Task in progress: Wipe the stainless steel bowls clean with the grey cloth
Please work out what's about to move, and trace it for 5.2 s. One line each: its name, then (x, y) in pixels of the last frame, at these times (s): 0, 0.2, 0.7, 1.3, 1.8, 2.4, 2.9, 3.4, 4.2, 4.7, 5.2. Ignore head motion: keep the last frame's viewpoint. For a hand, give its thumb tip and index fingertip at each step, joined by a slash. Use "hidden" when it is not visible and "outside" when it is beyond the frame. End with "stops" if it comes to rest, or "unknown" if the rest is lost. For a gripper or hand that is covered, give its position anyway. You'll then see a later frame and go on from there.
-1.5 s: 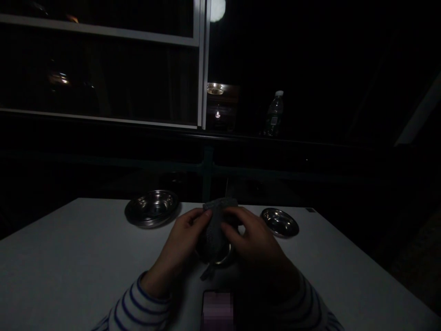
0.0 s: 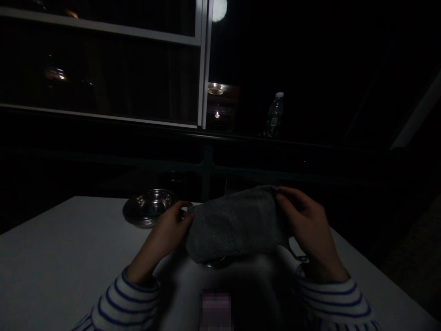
grey cloth: (236, 224) (242, 227) (253, 225) (226, 233) (214, 235) (216, 244) (217, 234) (219, 223) (225, 237) (212, 238) (209, 216)
left hand: (195, 212)/(194, 207) (200, 216)/(197, 203) (233, 262)/(239, 223) (218, 217)/(223, 227) (214, 213)/(213, 213) (201, 206)/(198, 204) (189, 203)/(187, 198) (178, 204)/(179, 201) (213, 234)/(212, 223) (208, 213)/(208, 223) (202, 206)/(208, 204)
right hand: (276, 195)/(271, 190) (273, 199)/(268, 192) (265, 195)/(263, 189) (238, 210)/(243, 185) (222, 228)/(219, 219) (246, 215)/(240, 202) (265, 206)/(254, 200) (261, 206)/(256, 199) (256, 200)/(254, 200) (246, 211)/(240, 206) (203, 253)/(199, 246)

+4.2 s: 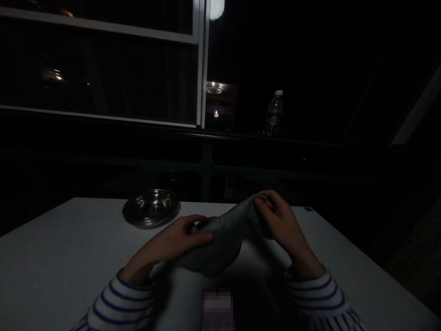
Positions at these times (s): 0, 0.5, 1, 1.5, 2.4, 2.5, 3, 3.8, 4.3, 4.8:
grey cloth: (225, 236) (212, 238) (208, 216) (208, 244) (219, 222) (220, 219) (202, 233) (195, 245) (193, 247) (192, 248)
left hand: (212, 234)/(212, 222) (207, 213)/(208, 223) (202, 206)/(207, 204) (210, 220)/(215, 218) (195, 236)/(200, 242) (196, 238)/(200, 246) (195, 239)/(198, 247) (189, 236)/(195, 247) unknown
right hand: (255, 199)/(253, 199) (245, 211)/(239, 205) (203, 253)/(199, 245) (220, 233)/(214, 218) (228, 219)/(222, 211) (230, 218)/(225, 210) (204, 233)/(198, 236) (197, 246)/(192, 242) (194, 254)/(193, 251) (193, 255)/(194, 256)

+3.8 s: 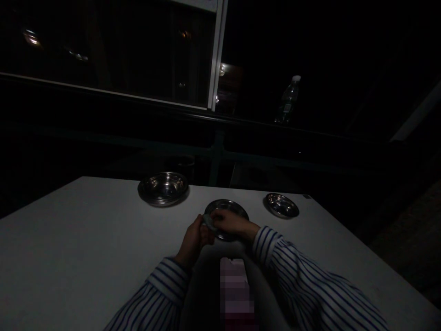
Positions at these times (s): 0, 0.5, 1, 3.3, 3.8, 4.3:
medium stainless steel bowl: (227, 220) hidden hidden (223, 228) stops
right hand: (212, 223)/(206, 220) (210, 229)/(208, 228) (210, 230)/(209, 232) (211, 242)/(209, 241) (213, 232)/(207, 227) (216, 241)/(210, 243)

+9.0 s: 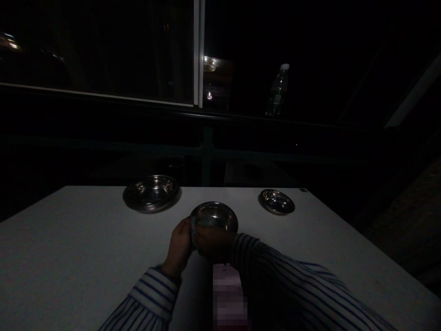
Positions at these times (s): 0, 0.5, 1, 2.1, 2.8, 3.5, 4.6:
grey cloth: hidden hidden (200, 241) (202, 226) (199, 213) (198, 213) (221, 208)

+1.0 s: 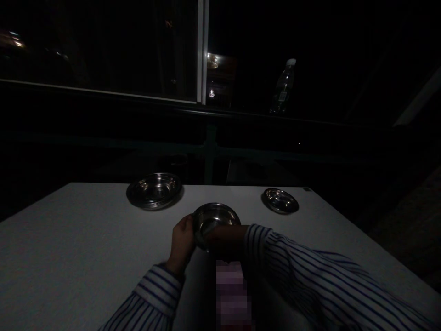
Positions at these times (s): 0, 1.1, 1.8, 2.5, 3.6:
grey cloth: (203, 239) (205, 224) (202, 211) (201, 211) (224, 206)
right hand: (202, 238)/(203, 236) (209, 226)/(201, 221) (200, 213)/(198, 209) (202, 209)/(197, 208) (224, 208)/(221, 208)

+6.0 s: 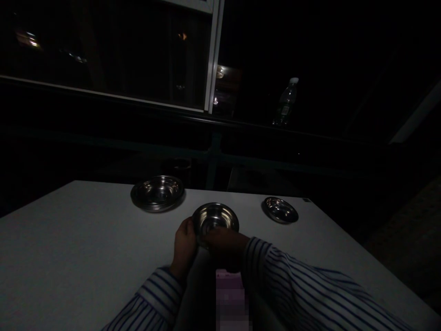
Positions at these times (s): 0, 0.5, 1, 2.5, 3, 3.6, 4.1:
grey cloth: (205, 239) (208, 223) (204, 234) (220, 232) (207, 226) (203, 234) (209, 212)
right hand: (213, 246)/(203, 244) (219, 232)/(207, 220) (205, 235)/(195, 232) (220, 242)/(212, 245) (210, 231)/(201, 231) (208, 238)/(202, 238) (210, 217)/(206, 217)

